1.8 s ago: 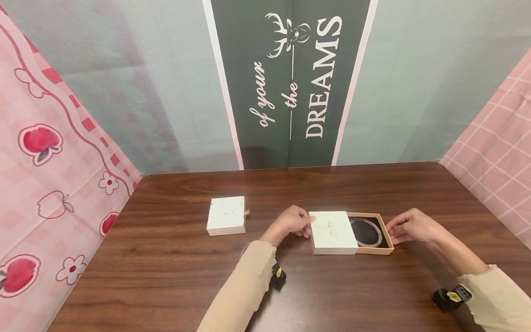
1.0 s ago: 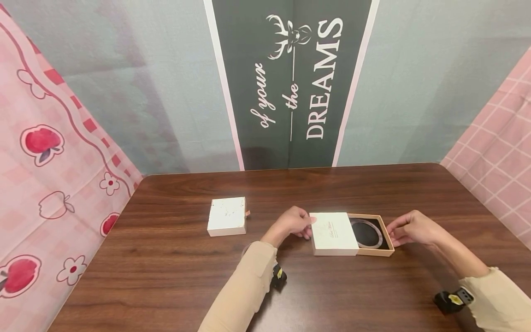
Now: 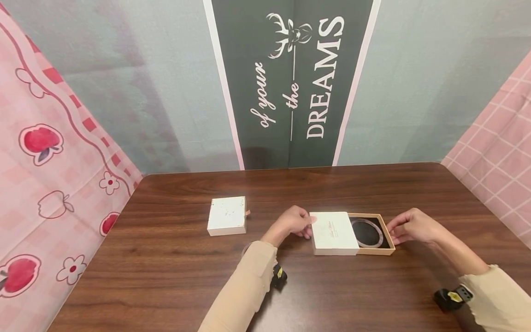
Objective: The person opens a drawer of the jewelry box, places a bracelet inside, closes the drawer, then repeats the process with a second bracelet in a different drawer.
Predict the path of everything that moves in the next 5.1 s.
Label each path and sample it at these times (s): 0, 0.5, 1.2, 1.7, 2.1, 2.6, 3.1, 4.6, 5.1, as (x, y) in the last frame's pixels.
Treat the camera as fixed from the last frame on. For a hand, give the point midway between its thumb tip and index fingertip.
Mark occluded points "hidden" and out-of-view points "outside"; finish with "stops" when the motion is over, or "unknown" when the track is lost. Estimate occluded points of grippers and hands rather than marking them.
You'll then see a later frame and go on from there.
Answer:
tan jewelry box drawer with black lining: (371, 233) (365, 233) (362, 233) (360, 233) (358, 233) (355, 232) (355, 232) (354, 232) hidden
right hand: (397, 236) (383, 234) (381, 234) (376, 234) (372, 234) (368, 235) (366, 235) (364, 234) (367, 228)

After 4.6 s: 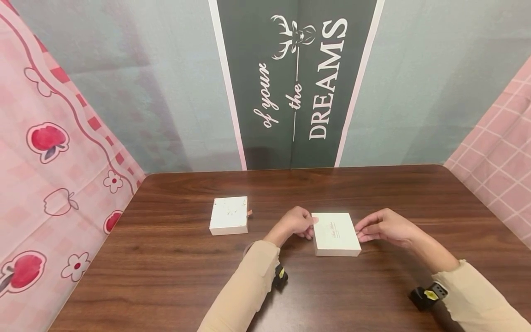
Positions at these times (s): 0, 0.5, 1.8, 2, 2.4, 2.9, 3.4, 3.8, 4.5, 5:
left hand: (321, 226) (321, 227) (321, 226) (321, 224) (313, 216) (287, 209) (251, 202) (224, 203) (212, 211) (215, 215)
right hand: (366, 234) (369, 228) (373, 222) (373, 223) (372, 221) (372, 222) stops

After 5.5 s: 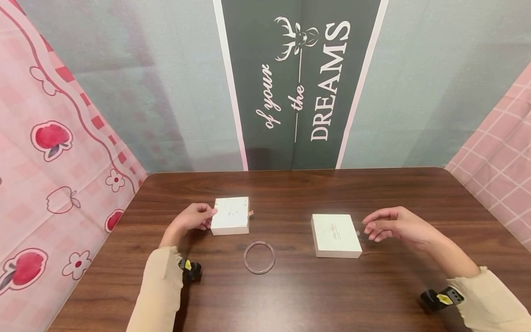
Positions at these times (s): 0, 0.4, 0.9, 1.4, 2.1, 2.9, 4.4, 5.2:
right hand: (375, 228) (374, 226) (368, 222) (364, 216) (342, 205) (321, 198) (285, 204) (273, 210)

